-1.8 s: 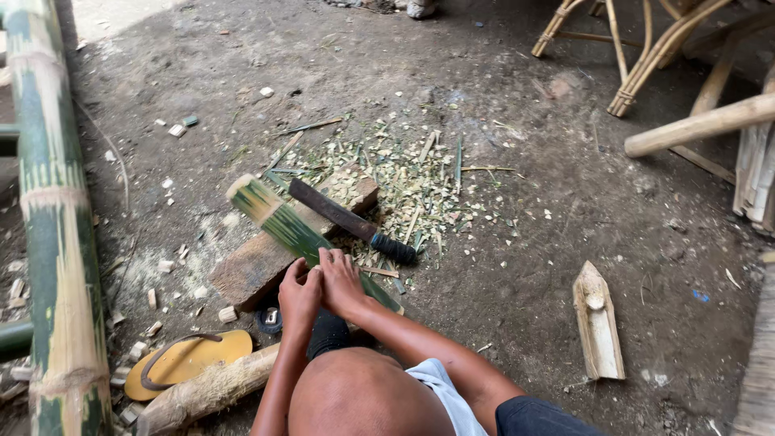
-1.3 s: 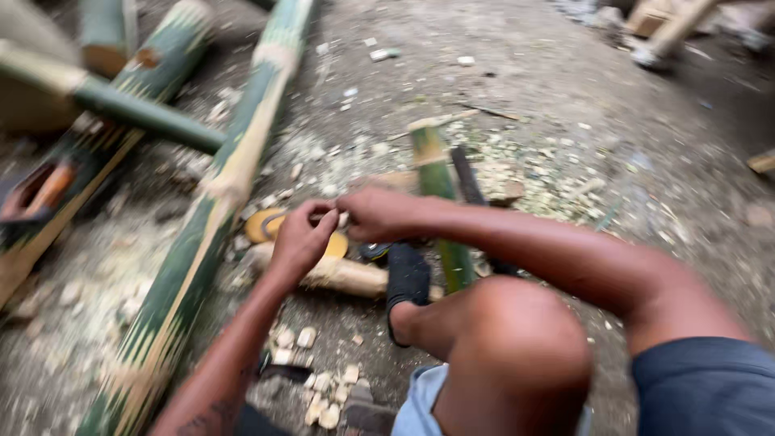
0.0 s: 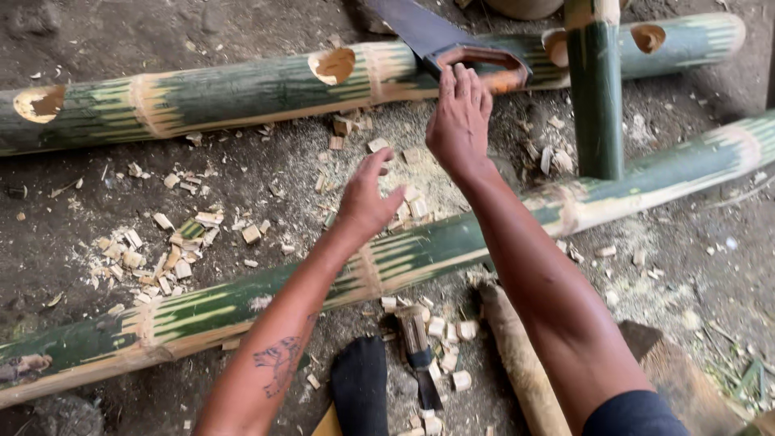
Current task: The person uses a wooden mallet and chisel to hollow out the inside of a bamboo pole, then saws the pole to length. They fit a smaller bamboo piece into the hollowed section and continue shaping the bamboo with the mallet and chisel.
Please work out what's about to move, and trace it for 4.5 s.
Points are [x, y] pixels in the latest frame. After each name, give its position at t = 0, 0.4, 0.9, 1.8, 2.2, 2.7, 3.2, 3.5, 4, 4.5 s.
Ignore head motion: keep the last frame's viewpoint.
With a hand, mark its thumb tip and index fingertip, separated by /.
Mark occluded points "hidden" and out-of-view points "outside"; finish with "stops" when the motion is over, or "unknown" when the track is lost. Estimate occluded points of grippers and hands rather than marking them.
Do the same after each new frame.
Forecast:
hand saw with orange and black handle: [438, 39] [429, 93] [453, 194] [390, 99] [379, 76] [379, 76] [379, 76] [379, 76] [383, 99] [455, 228]
long green bamboo pole with upright pegs: [418, 252] [418, 252] [411, 256] [412, 277] [443, 259] [457, 239] [457, 235] [435, 243] [427, 247] [415, 256]
left hand: [404, 190]/[389, 149] [384, 215]/[368, 158] [306, 329]/[301, 261] [312, 351]/[306, 288] [322, 328]/[326, 273] [315, 303]/[309, 252] [334, 303]/[328, 237] [333, 311]/[325, 242] [334, 311]/[324, 242] [334, 314]/[328, 257]
right hand: [440, 120]/[450, 73] [398, 173]/[418, 164] [429, 344]/[444, 321] [384, 204]/[397, 190] [466, 114]/[493, 84] [605, 58]/[668, 17] [729, 116]/outside [558, 160]/[581, 141] [412, 226]/[406, 196] [450, 347]/[458, 340]

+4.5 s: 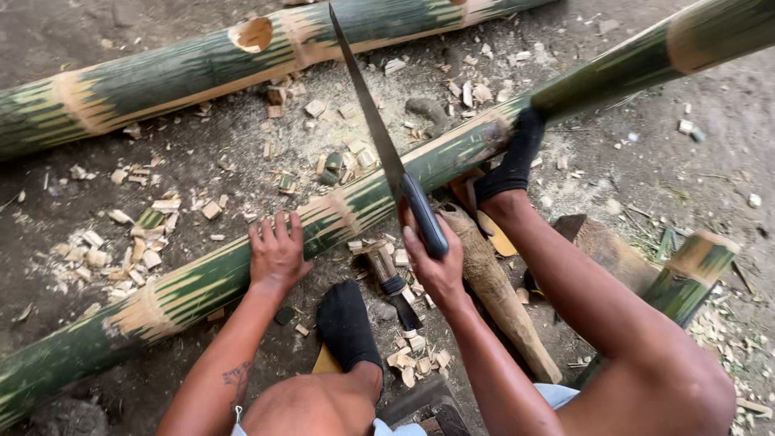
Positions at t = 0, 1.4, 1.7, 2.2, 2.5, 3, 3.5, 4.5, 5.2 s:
hand saw with orange and black handle: [385, 145] [390, 226] [364, 185] [370, 186] [378, 196] [401, 231] [399, 233] [374, 188] [405, 242]
long green bamboo pole with upright pegs: [369, 200] [369, 191] [381, 187] [386, 181] [383, 181] [382, 185] [385, 187] [381, 182] [385, 177]
left hand: [308, 265]/[289, 211] [361, 191]/[332, 196] [363, 195]/[330, 194] [363, 194]/[331, 190] [364, 197]/[329, 189] [356, 235]/[332, 186] stops
right hand: [401, 240]/[408, 237] [433, 322]/[436, 319] [402, 278]/[406, 275] [409, 287]/[410, 281] [416, 289]/[415, 281] [437, 321]/[435, 307] [450, 334]/[449, 323] [410, 280]/[413, 279] [455, 349]/[452, 340]

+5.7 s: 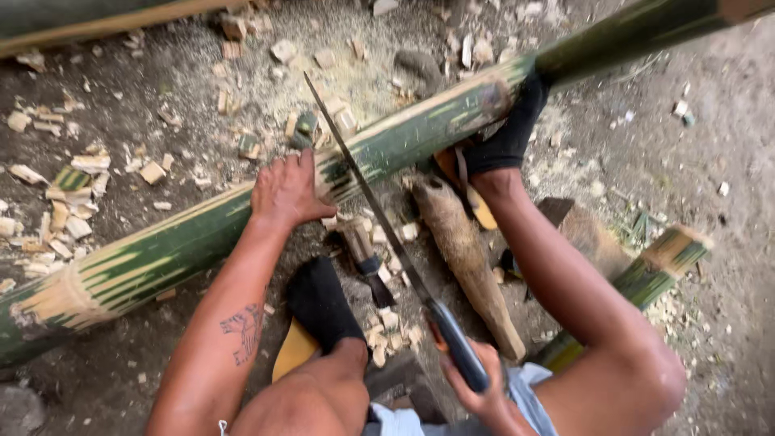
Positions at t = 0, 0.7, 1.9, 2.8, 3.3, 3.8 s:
hand saw with orange and black handle: [394, 240] [344, 158] [361, 176] [350, 163] [352, 168] [358, 177]
right hand: [437, 346]/[434, 331] [394, 276]/[392, 265] [402, 287]/[404, 284] [389, 262]/[392, 258] [392, 262]/[405, 252] [389, 270]/[392, 270]

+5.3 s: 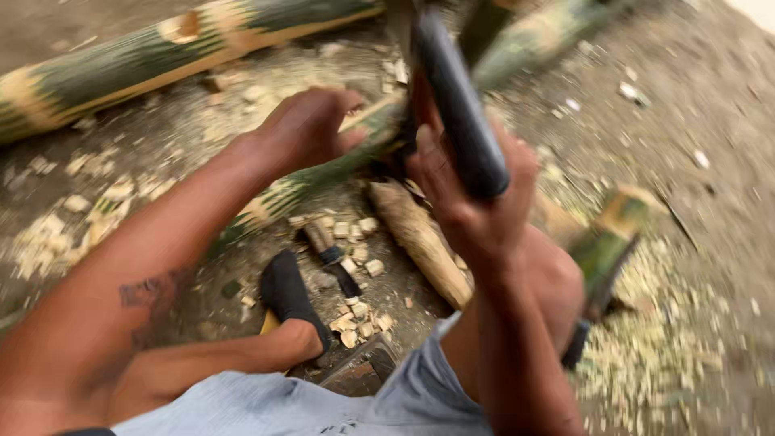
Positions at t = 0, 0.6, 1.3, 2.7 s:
hand saw with orange and black handle: [436, 67] [552, 215] [552, 191] [552, 191]
wooden club mallet: [419, 245] [419, 245] hidden [318, 150]
wooden-handled chisel: [331, 257] [331, 257] [331, 257] [169, 166]
left hand: [359, 141]/[355, 114] [563, 210]/[554, 191] [338, 189]/[332, 185] [155, 143]/[154, 131]
right hand: [430, 149]/[442, 160] [518, 259]/[535, 250] [446, 311]/[454, 299] [300, 214]/[333, 174]

